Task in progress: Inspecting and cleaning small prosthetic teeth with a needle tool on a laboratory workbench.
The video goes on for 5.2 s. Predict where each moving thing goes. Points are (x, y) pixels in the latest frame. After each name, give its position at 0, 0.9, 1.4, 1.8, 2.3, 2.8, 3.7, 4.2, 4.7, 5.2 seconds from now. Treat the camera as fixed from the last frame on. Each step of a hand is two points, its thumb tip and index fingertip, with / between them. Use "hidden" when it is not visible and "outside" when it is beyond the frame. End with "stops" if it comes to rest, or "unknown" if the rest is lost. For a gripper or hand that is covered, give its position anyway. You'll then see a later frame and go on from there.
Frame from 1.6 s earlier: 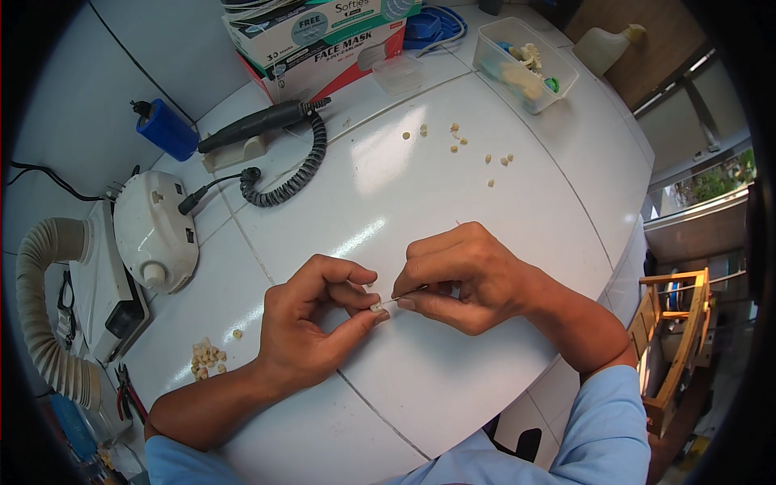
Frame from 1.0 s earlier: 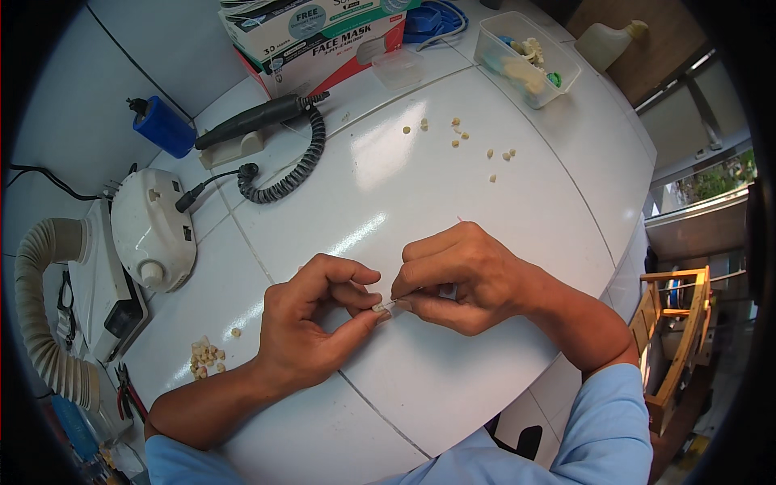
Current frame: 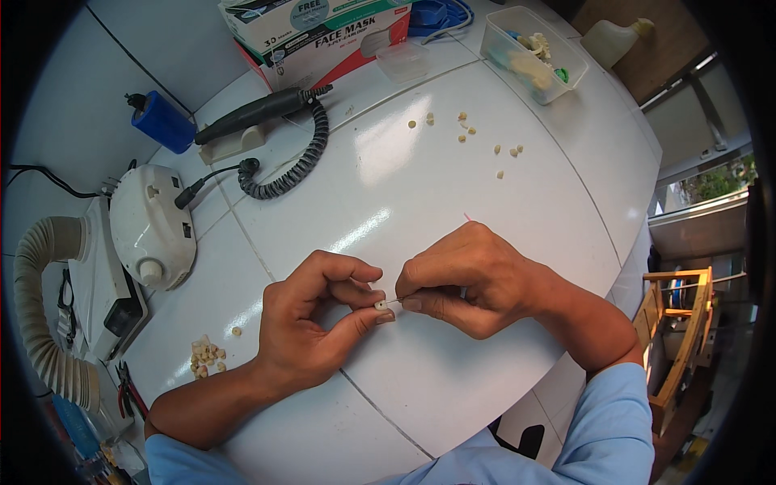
right hand: (415, 303)/(420, 302) (410, 306)/(410, 305) (416, 305)/(399, 303) (418, 307)/(390, 303) (419, 306)/(390, 303) (425, 306)/(400, 306) (417, 303)/(418, 308) (421, 303)/(421, 306) (422, 298)/(426, 297) (419, 301)/(416, 307)

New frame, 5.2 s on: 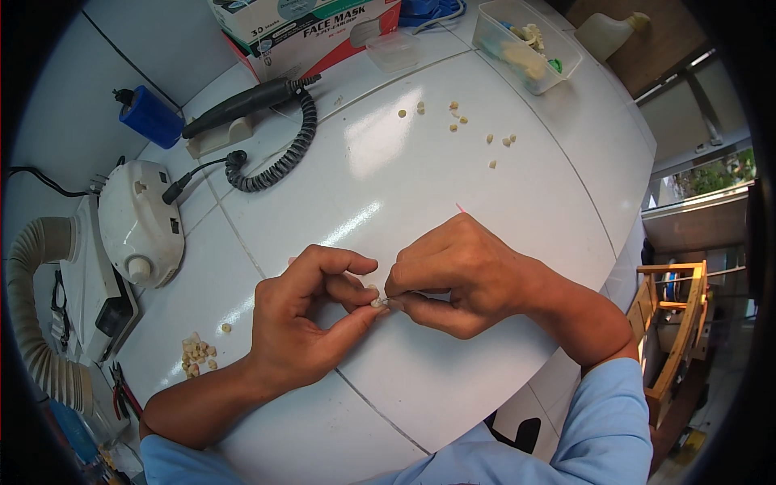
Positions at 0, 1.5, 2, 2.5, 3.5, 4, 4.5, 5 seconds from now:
small ivory prosthetic tooth: (377, 302) (375, 285) (375, 286) (378, 287) (364, 278) stops
thin metal needle tool: (388, 299) (392, 273) (390, 280) (387, 283) (391, 265) (390, 270) (390, 276) (388, 279)
left hand: (374, 310)/(367, 264) (360, 293)/(364, 280) (360, 295)/(363, 285) (366, 302)/(367, 284) (359, 285)/(362, 268) (361, 288)/(360, 269) (363, 292)/(367, 277) (363, 293)/(368, 271)
right hand: (411, 294)/(408, 300) (410, 273)/(406, 267) (406, 276)/(404, 273) (400, 285)/(403, 283) (412, 263)/(411, 266) (406, 272)/(405, 269) (407, 277)/(408, 276) (405, 281)/(405, 280)

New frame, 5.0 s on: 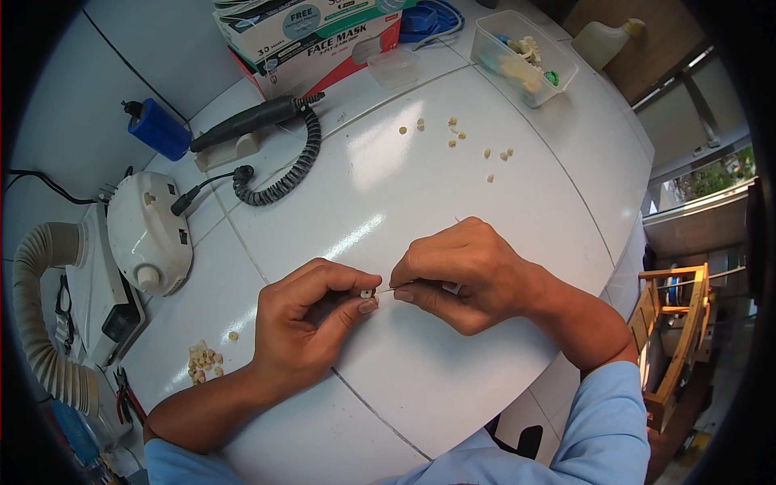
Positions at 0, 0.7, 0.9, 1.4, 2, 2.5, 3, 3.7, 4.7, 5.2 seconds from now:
small ivory prosthetic tooth: (366, 293) (372, 298) (373, 301) (372, 303) (375, 309) (377, 311) (379, 310) (380, 311) (380, 309) (375, 314)
thin metal needle tool: (390, 290) (390, 292) (391, 294) (389, 300) (388, 307) (387, 309) (390, 309) (389, 308) (390, 307) (393, 294)
left hand: (367, 303)/(371, 283) (369, 312)/(372, 290) (373, 311)/(369, 293) (373, 315)/(364, 298) (373, 319)/(368, 309) (374, 317)/(374, 306) (377, 317)/(372, 306) (378, 319)/(372, 307) (377, 319)/(372, 308) (385, 326)/(362, 312)
right hand: (407, 292)/(407, 291) (406, 295)/(410, 291) (408, 297)/(410, 293) (407, 301)/(407, 299) (406, 307)/(415, 300) (403, 307)/(413, 305) (403, 306)/(418, 306) (409, 309)/(420, 305) (408, 308)/(423, 302) (415, 297)/(425, 297)

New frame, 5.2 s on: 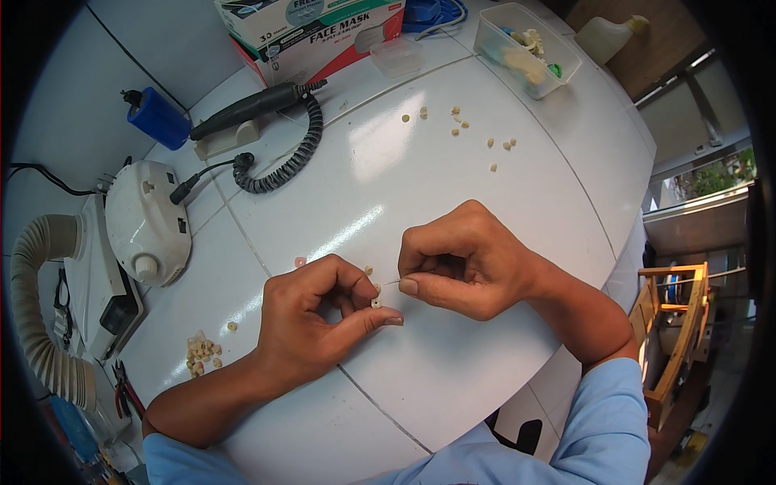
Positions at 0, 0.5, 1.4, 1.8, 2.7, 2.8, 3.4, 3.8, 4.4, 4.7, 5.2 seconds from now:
small ivory prosthetic tooth: (376, 303) (375, 299) (396, 317) (412, 348) (410, 358) stops
thin metal needle tool: (394, 283) (385, 309) (406, 327) (432, 352) (422, 358) (422, 358) (419, 362) stops
left hand: (386, 316)/(363, 302) (383, 307)/(358, 296) (399, 323)/(410, 305) (417, 359)/(401, 343) (413, 367)/(403, 352) unknown
right hand: (417, 286)/(427, 286) (395, 314)/(395, 313) (413, 335)/(410, 329) (445, 351)/(436, 344) (440, 354)/(434, 355) (439, 355)/(432, 355) (436, 364)/(425, 359) (438, 367)/(423, 361) (438, 368)/(425, 361) (440, 368)/(428, 362) (436, 367)/(422, 358)

